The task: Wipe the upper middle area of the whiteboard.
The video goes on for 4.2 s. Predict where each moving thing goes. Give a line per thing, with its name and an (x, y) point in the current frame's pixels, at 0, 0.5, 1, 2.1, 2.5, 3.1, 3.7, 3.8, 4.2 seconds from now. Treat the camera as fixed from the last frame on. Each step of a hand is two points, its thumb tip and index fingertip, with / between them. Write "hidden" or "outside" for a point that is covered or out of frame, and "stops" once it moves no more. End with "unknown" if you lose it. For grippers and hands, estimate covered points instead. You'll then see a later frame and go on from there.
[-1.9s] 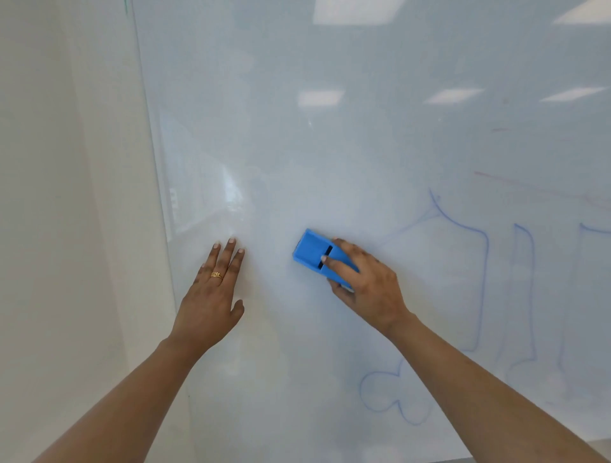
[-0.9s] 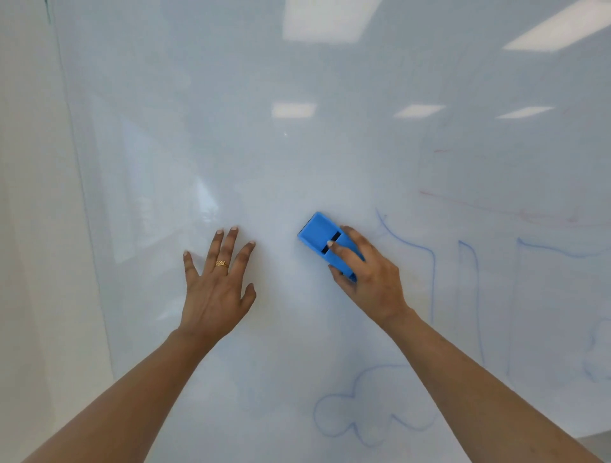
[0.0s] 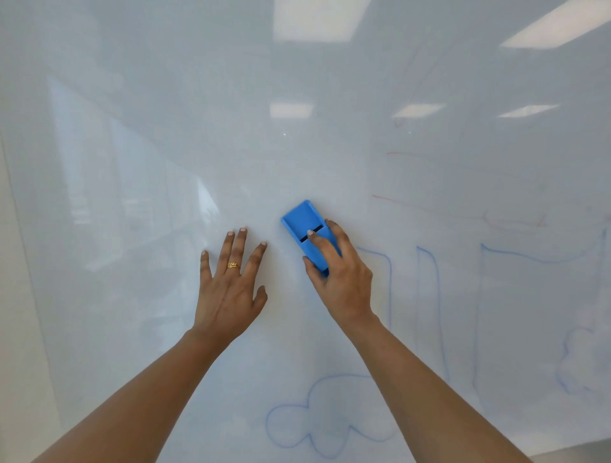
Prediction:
blue whiteboard eraser: (312, 237) (392, 226) (332, 239) (362, 149) (456, 49) (355, 33) (516, 34) (514, 34) (375, 7)
left hand: (258, 288)/(258, 244) (270, 286)/(266, 244) (275, 264)/(273, 220) (314, 172)/(300, 130) (317, 126)/(303, 85) (325, 71)/(310, 33) (350, 54)/(321, 12) stops
right hand: (306, 262)/(311, 236) (377, 241)/(392, 221) (334, 265)/(331, 239) (372, 180)/(365, 152) (452, 62)/(467, 29) (349, 58)/(359, 20) (505, 41)/(537, 15) (500, 42)/(532, 16) (370, 29)/outside

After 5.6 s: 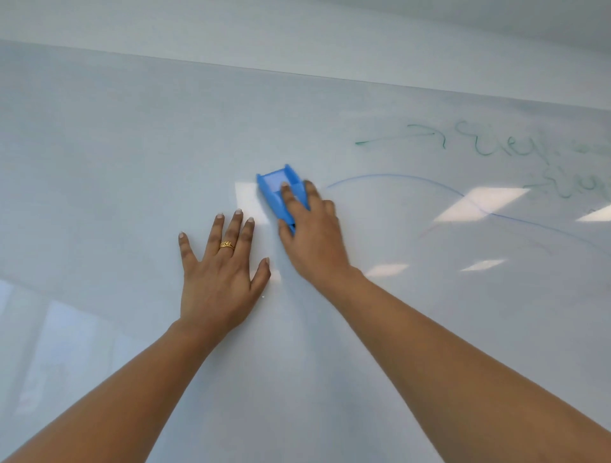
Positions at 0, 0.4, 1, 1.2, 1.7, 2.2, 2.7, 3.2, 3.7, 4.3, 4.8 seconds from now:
blue whiteboard eraser: (284, 198) (326, 171) (377, 173) (311, 161) (257, 143) (316, 150) (282, 199) (464, 251) (336, 279) (425, 315) (304, 387)
left hand: (266, 256)/(248, 217) (265, 258)/(246, 219) (265, 255)/(245, 212) (259, 234)/(235, 195) (259, 237)/(235, 194) (259, 239)/(236, 195) (264, 242)/(235, 203) (261, 263)/(236, 222) (262, 285)/(238, 243) (252, 322)/(236, 277) (208, 376)/(208, 319)
right hand: (283, 212)/(288, 173) (324, 185)/(331, 152) (368, 183)/(385, 155) (308, 174)/(317, 141) (259, 156)/(260, 123) (314, 162)/(321, 133) (279, 217)/(284, 177) (454, 263)/(475, 235) (322, 298)/(333, 266) (415, 331)/(430, 301) (290, 414)/(303, 371)

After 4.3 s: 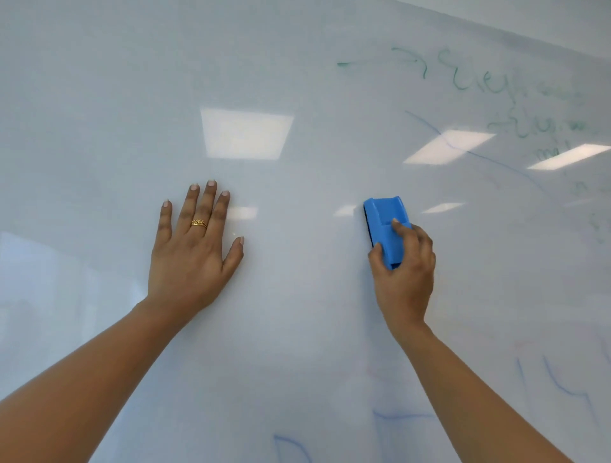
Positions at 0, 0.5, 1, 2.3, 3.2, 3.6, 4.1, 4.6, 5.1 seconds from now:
blue whiteboard eraser: (389, 232) (286, 285) (342, 310) (378, 329) (444, 301) (383, 323) (457, 341) (435, 332) (421, 310)
left hand: (237, 235)/(218, 195) (200, 279)/(194, 232) (161, 310)/(165, 261) (173, 338)/(166, 283) (285, 306)/(272, 261) (308, 302)/(295, 259) (329, 297)/(317, 258) (331, 299)/(320, 256) (329, 292)/(318, 251)
right hand: (379, 245)/(394, 221) (274, 304)/(285, 273) (330, 323)/(343, 297) (361, 336)/(382, 318) (431, 302)/(451, 286) (365, 336)/(383, 309) (441, 349)/(458, 330) (422, 345)/(434, 321) (412, 326)/(421, 298)

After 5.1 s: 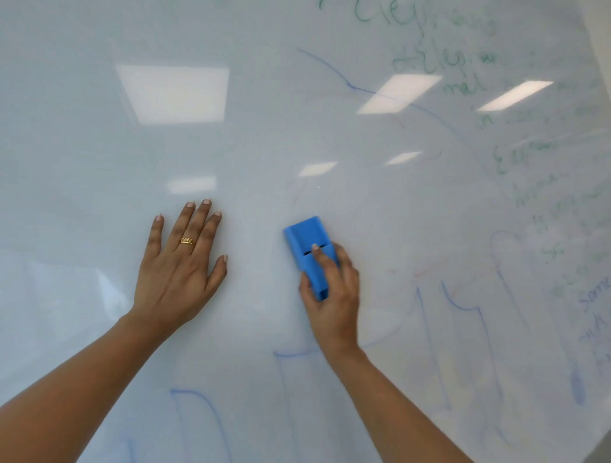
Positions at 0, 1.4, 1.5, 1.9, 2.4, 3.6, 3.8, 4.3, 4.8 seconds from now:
blue whiteboard eraser: (314, 257) (384, 169) (364, 158) (240, 97) (367, 109) (193, 65) (214, 44) (366, 74) (310, 91)
left hand: (220, 251)/(208, 212) (237, 188)/(209, 155) (239, 187)/(211, 154) (255, 175)/(228, 139) (270, 175)/(242, 143) (267, 162)/(230, 142) (257, 150)/(221, 118) (270, 147)/(240, 117) (285, 163)/(258, 132)
right hand: (306, 273)/(314, 245) (374, 174)/(393, 156) (354, 166)/(372, 144) (237, 114)/(238, 73) (358, 120)/(374, 91) (201, 79)/(182, 35) (217, 60)/(210, 15) (358, 83)/(373, 59) (307, 104)/(314, 66)

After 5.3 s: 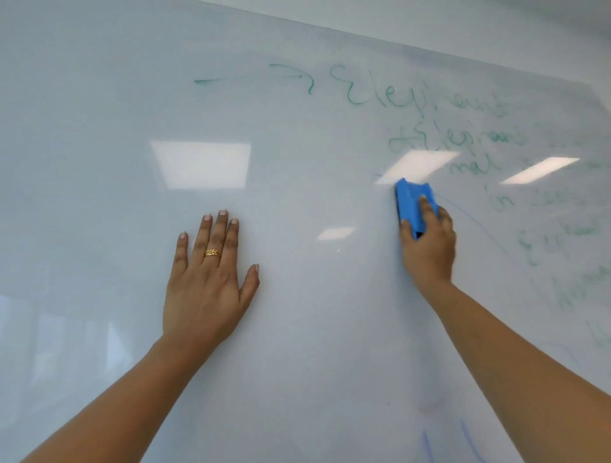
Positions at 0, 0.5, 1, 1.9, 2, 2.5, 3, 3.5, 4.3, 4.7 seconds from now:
blue whiteboard eraser: (416, 209) (317, 284) (405, 314) (388, 375) (417, 368) (305, 417) (437, 353) (442, 346) (469, 249) (383, 207)
left hand: (249, 261)/(223, 223) (250, 276)/(225, 235) (247, 325)/(224, 278) (249, 360)/(226, 307) (249, 363)/(227, 310) (257, 364)/(230, 310) (306, 360)/(289, 308) (308, 359)/(289, 307) (351, 286)/(320, 247) (360, 260)/(326, 220)
right hand: (406, 217)/(426, 193) (308, 307)/(312, 271) (393, 330)/(404, 302) (379, 396)/(388, 361) (402, 378)/(415, 349) (285, 445)/(299, 400) (419, 357)/(438, 335) (426, 352)/(444, 330) (457, 256)/(471, 236) (377, 224)/(381, 192)

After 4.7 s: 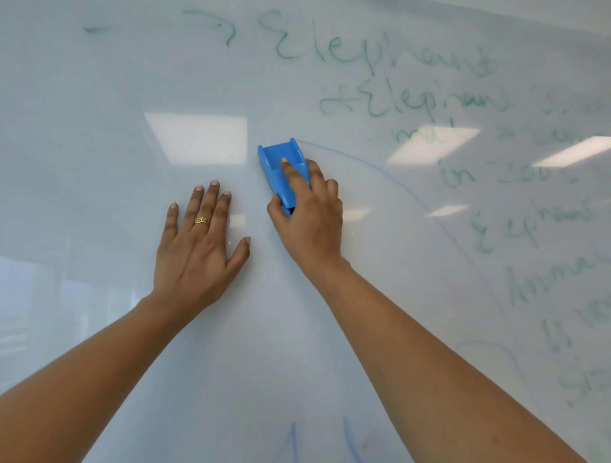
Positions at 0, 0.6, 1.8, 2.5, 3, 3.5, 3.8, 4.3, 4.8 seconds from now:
blue whiteboard eraser: (286, 176) (308, 144) (311, 210) (438, 217) (374, 214) (432, 263) (389, 292) (338, 322) (468, 279)
left hand: (245, 234)/(221, 189) (251, 220)/(223, 175) (249, 224)/(221, 183) (264, 253)/(239, 215) (264, 254)/(240, 214) (261, 265)/(238, 224) (254, 279)/(235, 237) (252, 292)/(237, 247) (295, 294)/(280, 249)
right hand: (277, 196)/(286, 159) (294, 152)/(314, 120) (299, 230)/(308, 197) (423, 225)/(449, 198) (361, 224)/(380, 191) (414, 273)/(435, 242) (369, 305)/(390, 271) (326, 344)/(339, 299) (451, 286)/(478, 261)

